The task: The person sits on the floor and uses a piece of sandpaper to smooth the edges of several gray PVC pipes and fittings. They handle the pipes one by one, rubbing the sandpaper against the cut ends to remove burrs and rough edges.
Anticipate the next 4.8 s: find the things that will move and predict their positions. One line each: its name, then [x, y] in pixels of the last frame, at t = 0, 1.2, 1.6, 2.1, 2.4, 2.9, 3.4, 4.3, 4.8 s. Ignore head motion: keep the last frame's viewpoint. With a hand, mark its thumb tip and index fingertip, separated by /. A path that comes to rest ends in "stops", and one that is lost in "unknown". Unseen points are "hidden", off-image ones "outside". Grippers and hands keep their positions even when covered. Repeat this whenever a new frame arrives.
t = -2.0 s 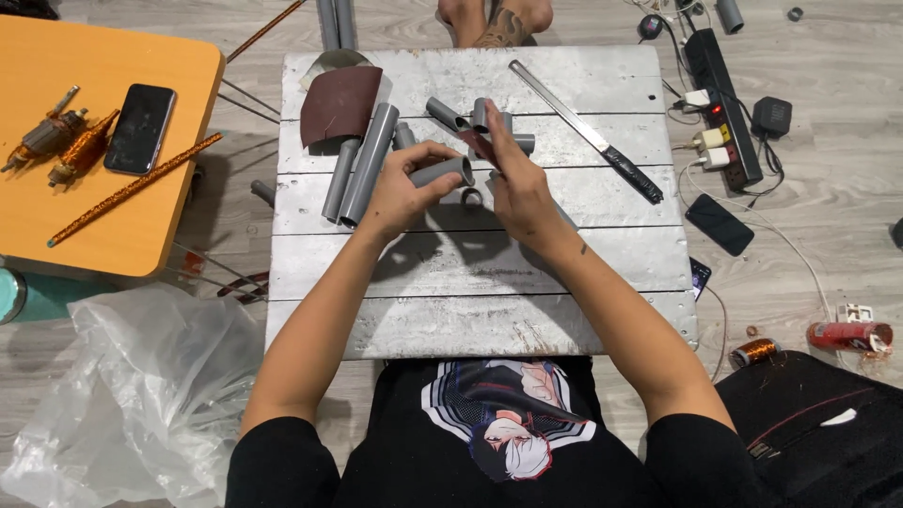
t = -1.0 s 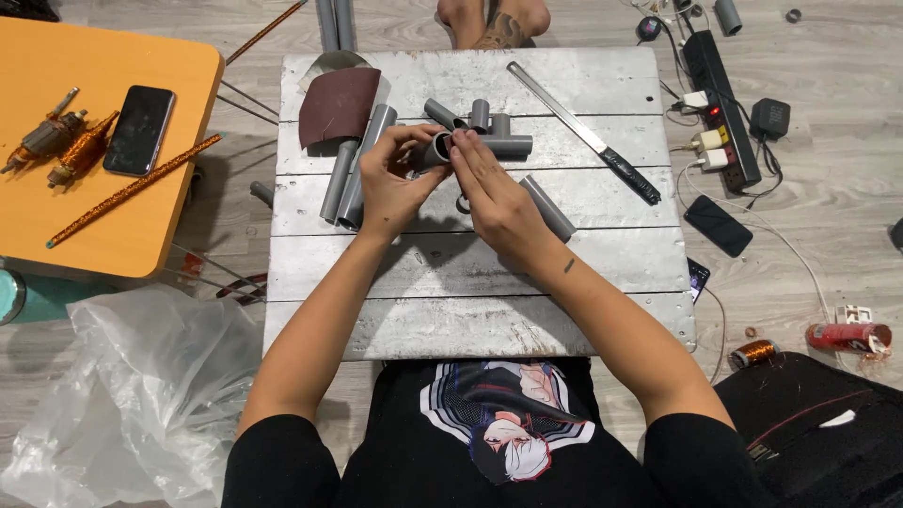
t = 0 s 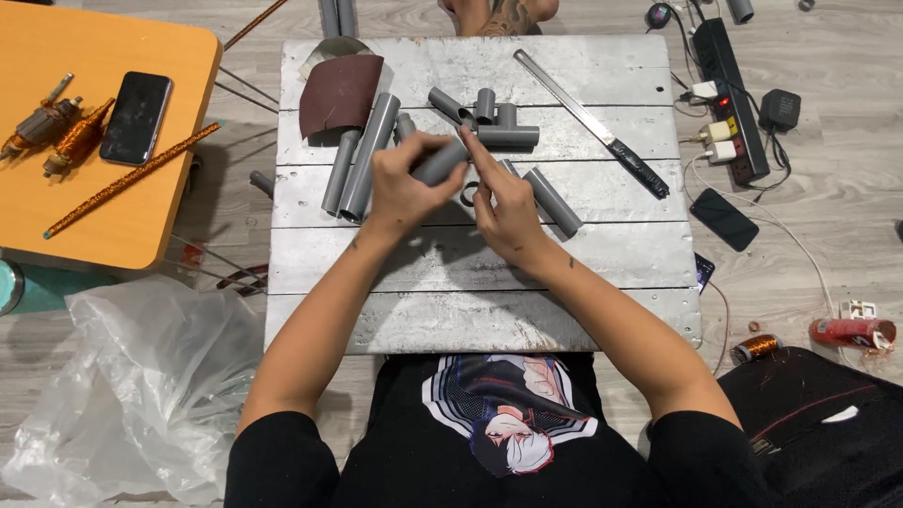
short gray PVC pipe: [440, 162] [443, 161] [446, 159] [439, 157] [444, 156] [465, 176] [450, 169] [459, 168] [450, 162]
small folded brown sandpaper: [468, 140] [484, 145] [476, 142] [468, 144] [472, 144] [474, 140] [502, 146] [528, 123] [475, 159]
left hand: [469, 162]/[450, 138] [471, 161]/[460, 138] [473, 163]/[460, 139] [468, 162]/[453, 141] [470, 162]/[453, 142] [490, 188]/[478, 160] [480, 187]/[462, 150] [477, 182]/[470, 150] [462, 172]/[456, 143]
right hand: [486, 178]/[466, 130] [496, 161]/[482, 112] [486, 158]/[473, 132] [481, 180]/[466, 132] [485, 182]/[472, 134] [473, 176]/[477, 118] [523, 143]/[502, 127] [528, 137]/[540, 132] [486, 191]/[471, 136]

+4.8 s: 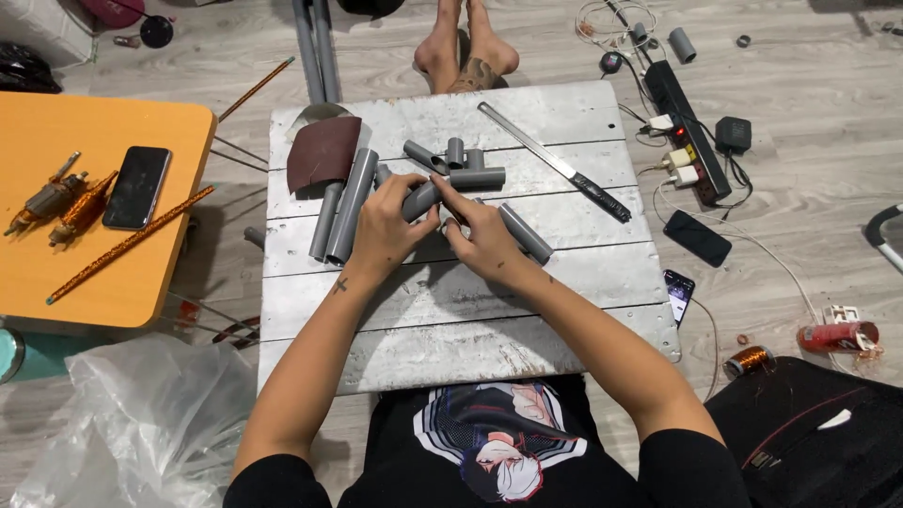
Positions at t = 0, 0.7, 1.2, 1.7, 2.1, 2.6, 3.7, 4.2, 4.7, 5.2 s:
small folded brown sandpaper: [443, 195] [447, 194] [451, 196] [449, 198] [445, 197] [438, 186] [471, 182] [460, 186] [449, 190] [442, 193]
right hand: [457, 223]/[437, 174] [462, 219]/[438, 171] [462, 220]/[440, 169] [459, 224]/[436, 172] [454, 222]/[433, 171] [449, 217]/[431, 167] [472, 189]/[482, 172] [462, 194]/[475, 182] [447, 205]/[458, 194] [440, 222]/[444, 201]

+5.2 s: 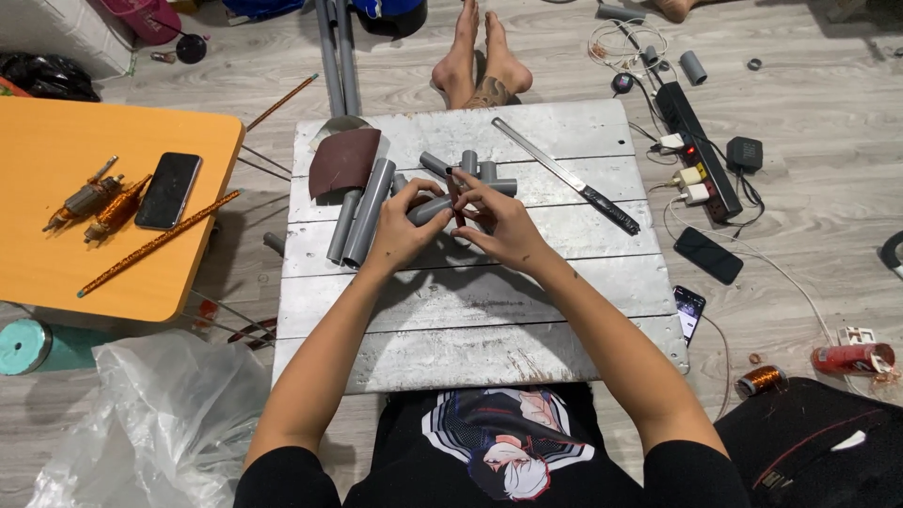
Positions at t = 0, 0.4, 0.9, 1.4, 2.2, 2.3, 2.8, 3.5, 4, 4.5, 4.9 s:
right hand: [453, 227]/[458, 206] [453, 231]/[460, 203] [450, 236]/[455, 198] [446, 237]/[450, 199] [443, 240]/[449, 202] [448, 235]/[454, 199] [447, 236]/[451, 198] [458, 222]/[466, 189] [447, 237]/[452, 198] [444, 241]/[446, 204] [448, 236]/[451, 197]

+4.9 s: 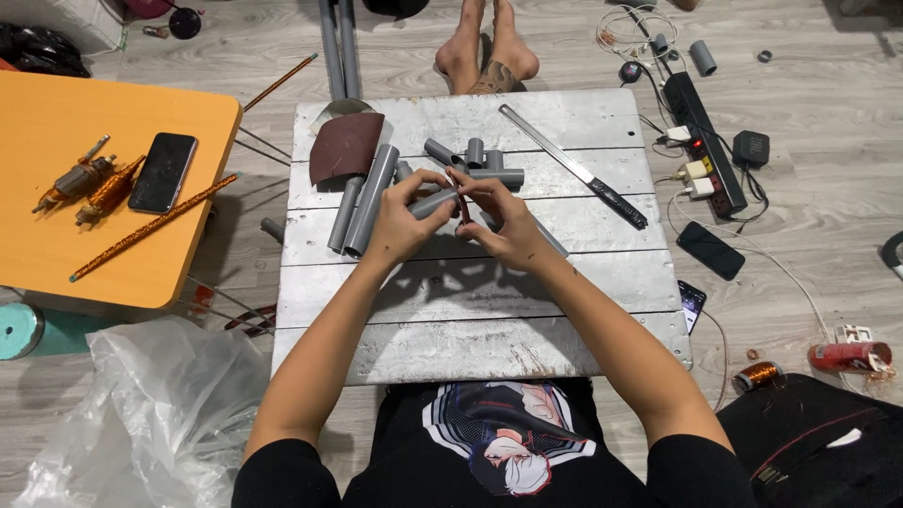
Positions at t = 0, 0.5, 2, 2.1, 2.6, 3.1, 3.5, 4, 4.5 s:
small folded brown sandpaper: [461, 202] [459, 192] [454, 190] stops
left hand: [458, 208]/[449, 187] [452, 205]/[439, 182] [453, 207]/[442, 171] stops
right hand: [453, 230]/[457, 190] [468, 214]/[455, 174] stops

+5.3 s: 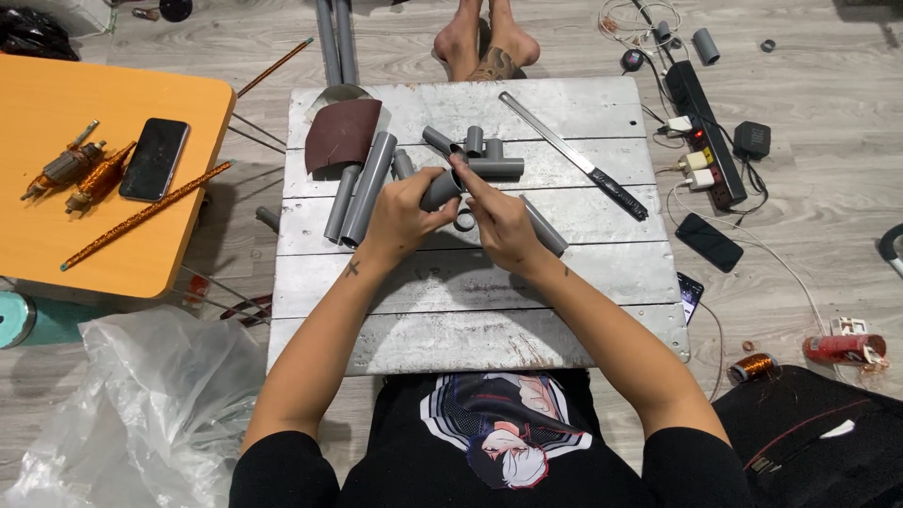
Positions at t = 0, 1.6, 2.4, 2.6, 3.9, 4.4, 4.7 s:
short gray PVC pipe: [440, 190] [478, 234] [481, 255] [481, 255] [475, 229] [476, 218] [472, 214]
small folded brown sandpaper: [460, 176] [506, 196] [528, 192] [535, 191] [531, 178] [528, 208] [512, 190]
left hand: [459, 198]/[444, 178] [483, 256]/[485, 213] [423, 187]/[456, 127] [473, 178]/[495, 153] [475, 249]/[480, 214] [477, 229]/[482, 200] [474, 225]/[479, 193]
right hand: [469, 194]/[455, 157] [525, 184]/[519, 163] [496, 153]/[471, 97] [402, 220]/[380, 181] [551, 181]/[551, 170] [546, 206]/[552, 202] [533, 185]/[543, 180]

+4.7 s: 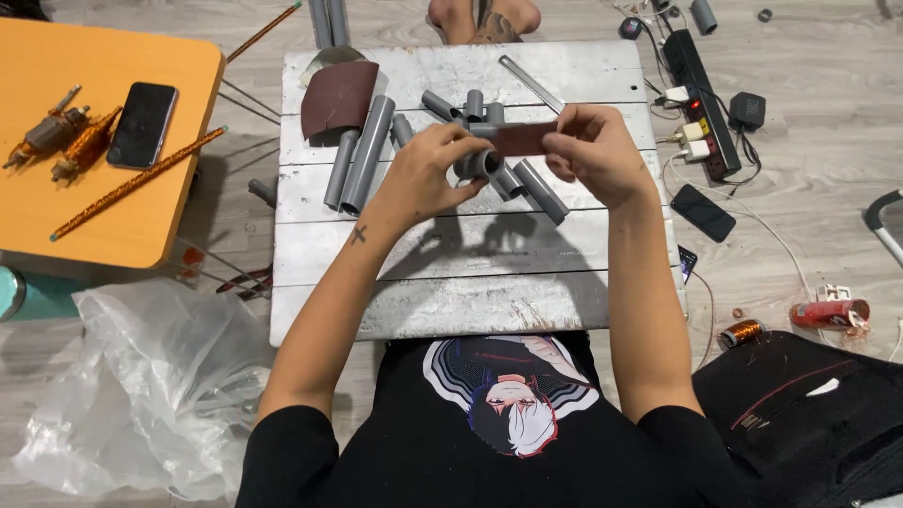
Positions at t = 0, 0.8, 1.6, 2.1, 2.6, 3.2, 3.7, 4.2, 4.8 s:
short gray PVC pipe: [478, 165] [441, 135] [435, 127] [419, 113] [425, 120] [433, 128] [436, 134] [427, 128] [429, 127]
small folded brown sandpaper: [522, 138] [467, 131] [460, 127] [489, 118] [469, 150] [476, 123] [471, 127] [458, 121] [475, 126]
left hand: [478, 180]/[484, 145] [452, 147]/[444, 113] [445, 132]/[435, 102] [441, 129]/[424, 90] [438, 137]/[435, 99] [451, 142]/[440, 103] [456, 145]/[449, 104] [448, 134]/[433, 98] [451, 137]/[437, 100]
right hand: [541, 137]/[551, 132] [470, 144]/[475, 137] [469, 152]/[451, 104] [494, 133]/[483, 85] [483, 151]/[460, 135] [499, 150]/[477, 126] [488, 150]/[469, 130] [477, 155]/[455, 120] [498, 151]/[473, 126]

